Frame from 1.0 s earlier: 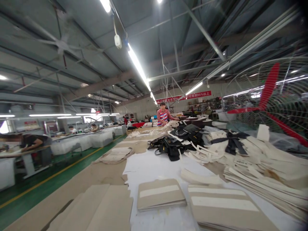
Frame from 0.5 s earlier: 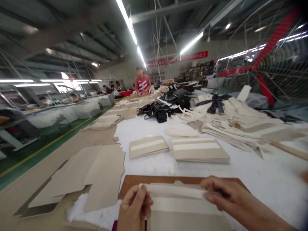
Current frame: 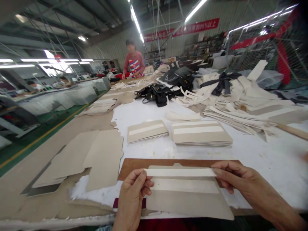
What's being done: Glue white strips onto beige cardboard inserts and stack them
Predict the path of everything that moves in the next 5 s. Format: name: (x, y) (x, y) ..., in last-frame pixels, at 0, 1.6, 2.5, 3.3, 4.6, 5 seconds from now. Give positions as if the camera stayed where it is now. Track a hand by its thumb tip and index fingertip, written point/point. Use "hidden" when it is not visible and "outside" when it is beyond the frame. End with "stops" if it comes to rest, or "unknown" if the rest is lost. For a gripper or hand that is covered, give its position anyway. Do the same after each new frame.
white strip: (179, 173) (176, 162) (179, 175) (182, 173) (179, 172) (177, 171)
left hand: (149, 171)/(147, 175) (149, 166)/(142, 170) (146, 174)/(144, 183) (148, 171)/(149, 178) stops
right hand: (212, 167)/(211, 172) (225, 151)/(208, 149) (222, 167)/(216, 164) (211, 174)/(213, 176) (208, 170)/(210, 176) (208, 170)/(210, 175)

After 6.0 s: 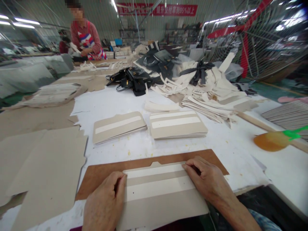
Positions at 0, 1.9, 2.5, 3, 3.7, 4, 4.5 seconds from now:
white strip: (154, 171) (153, 174) (156, 172) (156, 174) (172, 114) stops
beige cardboard insert: (161, 194) (161, 194) (161, 194) (159, 193) (173, 124) stops
left hand: (121, 177)/(124, 181) (159, 199)/(145, 175) (150, 193)/(142, 177) (127, 206)/(120, 185) unknown
right hand: (185, 164)/(186, 171) (179, 185)/(172, 177) (192, 172)/(189, 170) (191, 191)/(190, 173) (197, 117)/(196, 115) (192, 121)/(194, 114) (187, 131)/(191, 115)

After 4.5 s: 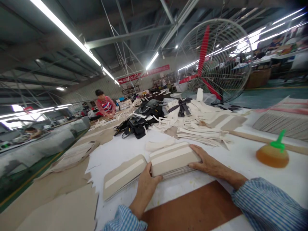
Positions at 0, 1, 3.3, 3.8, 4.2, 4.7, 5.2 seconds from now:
beige cardboard insert: (125, 175) (129, 172) (158, 221) outside stops
glue bottle with green nozzle: (272, 156) hidden hidden hidden hidden (198, 199) (181, 201)
left hand: (160, 177)/(154, 162) (130, 182)/(127, 178) (171, 199)/(171, 189) (170, 204)/(166, 193) outside outside outside
right hand: (190, 164)/(190, 145) (198, 153)/(198, 149) unknown

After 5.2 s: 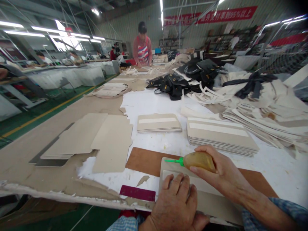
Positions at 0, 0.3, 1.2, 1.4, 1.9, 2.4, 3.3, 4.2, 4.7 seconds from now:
glue bottle with green nozzle: (198, 162) (195, 160) (195, 153) (192, 152) (196, 152) (192, 151) (199, 150) (231, 157) (261, 167)
left hand: (211, 218)/(194, 188) (212, 220)/(194, 188) (209, 217)/(194, 187) (208, 217)/(194, 188) (209, 217)/(194, 187) (209, 215)/(195, 187) (210, 214)/(195, 187) (207, 213)/(195, 187) (204, 211)/(194, 186)
right hand: (192, 164)/(194, 154) (188, 162)/(190, 153) (190, 155)/(193, 150) (187, 155)/(190, 150) (192, 154)/(195, 149) (188, 154)/(192, 149) (196, 155)/(200, 147) (223, 159)/(229, 155) (250, 167)/(256, 166)

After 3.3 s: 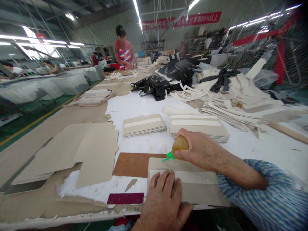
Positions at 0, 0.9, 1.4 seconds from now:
glue bottle with green nozzle: (180, 146) (206, 147) (230, 152)
right hand: (177, 151)/(181, 143) (200, 151)/(205, 146) (222, 154)/(227, 151)

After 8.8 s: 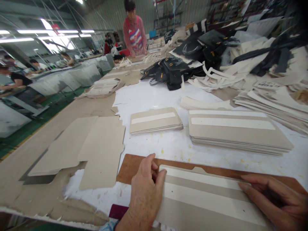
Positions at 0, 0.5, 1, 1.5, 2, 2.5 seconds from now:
left hand: (160, 170)/(155, 156) (160, 170)/(156, 158) (161, 169)/(164, 165) (161, 170)/(160, 167) stops

